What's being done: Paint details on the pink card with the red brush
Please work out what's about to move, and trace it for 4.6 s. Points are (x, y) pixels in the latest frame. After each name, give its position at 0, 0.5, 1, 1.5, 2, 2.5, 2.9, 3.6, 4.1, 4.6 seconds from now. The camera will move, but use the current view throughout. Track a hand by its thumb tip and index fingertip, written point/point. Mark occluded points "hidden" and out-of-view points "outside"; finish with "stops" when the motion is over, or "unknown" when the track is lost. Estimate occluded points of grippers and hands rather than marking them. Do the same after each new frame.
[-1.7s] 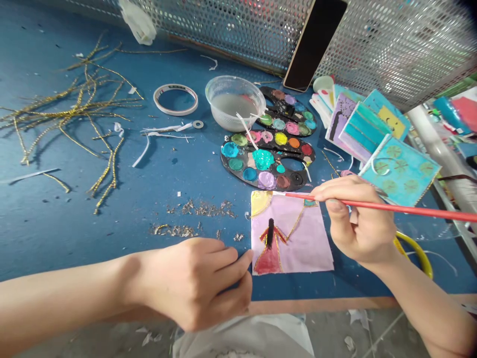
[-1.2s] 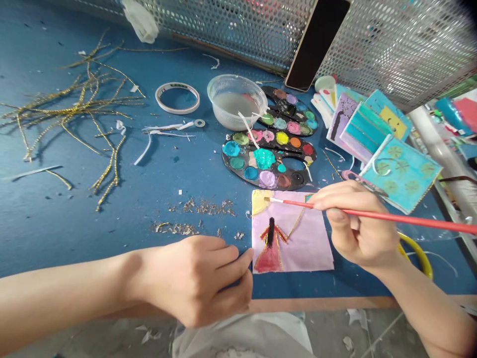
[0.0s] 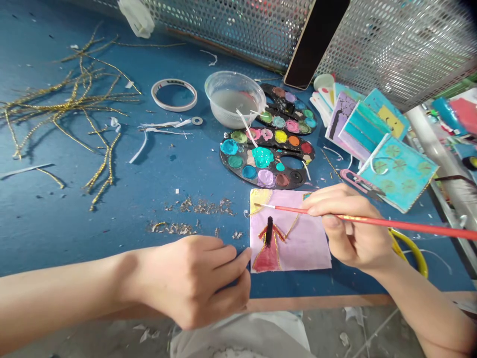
long red paintbrush: (373, 221) (374, 215) (372, 220) (374, 213) (379, 203) (376, 208) (381, 197) (381, 201) (383, 201) (374, 212)
right hand: (320, 216)/(312, 213) (318, 217)/(314, 214) (318, 217)/(313, 214) (324, 211)/(319, 209) (327, 206)/(322, 205) (325, 208)/(319, 207) (331, 201)/(323, 200) (330, 200)/(324, 197) (329, 203)/(324, 199) (320, 210)/(314, 207)

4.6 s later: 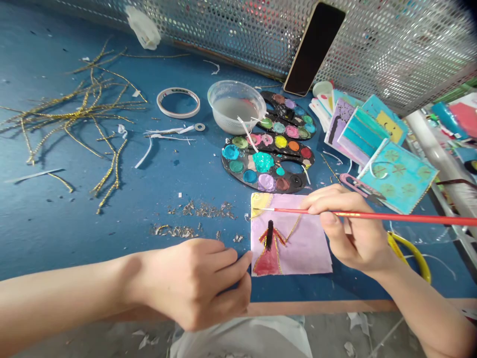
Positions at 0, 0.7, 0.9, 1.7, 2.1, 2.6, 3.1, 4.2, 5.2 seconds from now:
long red paintbrush: (371, 216) (374, 209) (382, 200) (392, 203) (380, 213) (382, 213) (386, 205) (381, 211) (389, 199)
right hand: (320, 214)/(313, 211) (319, 210)/(312, 206) (323, 202)/(317, 199) (325, 203)/(317, 199) (314, 209)/(302, 203) (317, 207)/(306, 203) (323, 208)/(311, 203) (321, 215)/(305, 212) (331, 201)/(317, 200)

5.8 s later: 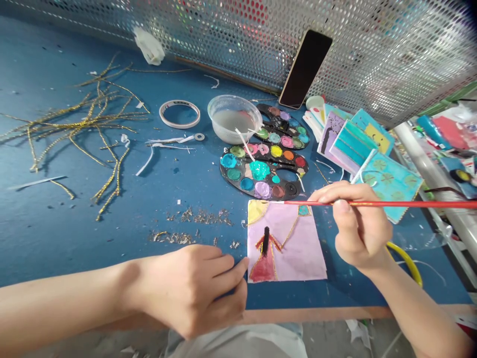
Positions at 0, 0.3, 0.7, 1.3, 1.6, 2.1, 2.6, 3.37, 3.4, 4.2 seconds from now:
long red paintbrush: (379, 204) (382, 188) (382, 194) (374, 208) (373, 214) (370, 219) (372, 214) outside outside (342, 62)
left hand: (239, 311)/(242, 285) (239, 316)/(242, 289) (240, 314)/(242, 285) (239, 313)/(242, 286) (239, 313)/(242, 288) (239, 313)/(242, 288) (240, 314)/(242, 287) (238, 325)/(241, 289) (237, 325)/(241, 289) (234, 316)/(243, 288)
right hand: (336, 204)/(320, 201) (341, 194)/(322, 194) (332, 198)/(319, 200) (321, 207)/(311, 208) (320, 211)/(310, 212) (317, 215)/(308, 215) (327, 211)/(312, 210) (310, 24)/(287, 70) (319, 32)/(293, 76) (304, 108)/(291, 124)

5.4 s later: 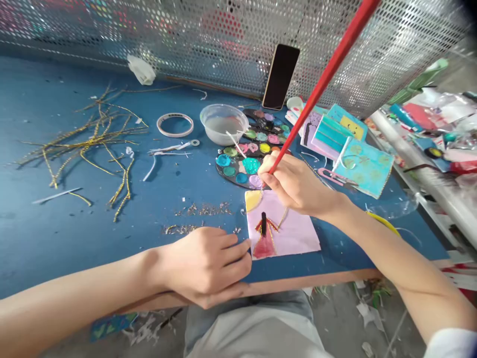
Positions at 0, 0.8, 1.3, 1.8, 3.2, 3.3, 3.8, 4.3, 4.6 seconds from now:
long red paintbrush: (310, 106) (287, 120) (306, 115) (299, 117) (294, 118) (299, 119) (295, 119) (294, 120) (299, 121)

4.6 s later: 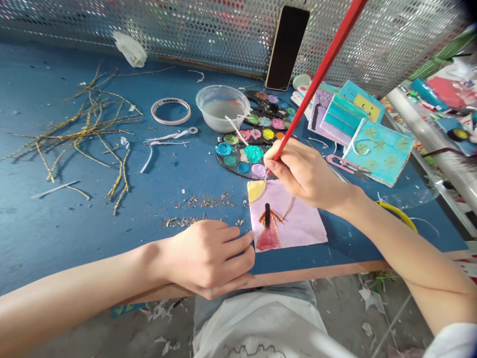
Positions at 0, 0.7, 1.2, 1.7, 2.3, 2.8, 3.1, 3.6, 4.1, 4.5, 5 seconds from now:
long red paintbrush: (308, 96) (303, 97) (305, 98) (305, 99) (307, 99) (375, 32) (329, 19) (313, 32) (368, 111) (355, 134) (351, 129)
right hand: (270, 164)/(267, 170) (267, 169)/(263, 174) (267, 169)/(263, 173) (267, 169)/(263, 174) (273, 164)/(269, 171) (298, 114)/(290, 122) (287, 96)/(281, 108) (280, 102)/(278, 113) (290, 159)/(283, 167) (278, 178)/(274, 185) (277, 177)/(272, 184)

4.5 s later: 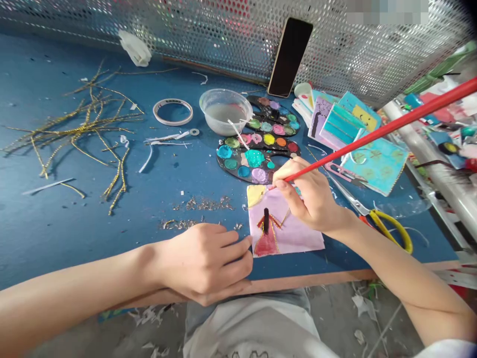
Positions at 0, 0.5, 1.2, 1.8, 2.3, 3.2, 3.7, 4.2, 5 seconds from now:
long red paintbrush: (356, 145) (352, 140) (344, 131) (342, 131) (341, 133) (412, 74) (363, 99) (360, 103) (349, 136)
right hand: (279, 184)/(274, 191) (278, 183)/(273, 189) (277, 182)/(274, 189) (276, 184)/(272, 191) (273, 186)/(270, 194) (317, 120)/(308, 125) (300, 126)/(293, 130) (297, 129)/(291, 132) (292, 138)/(287, 140)

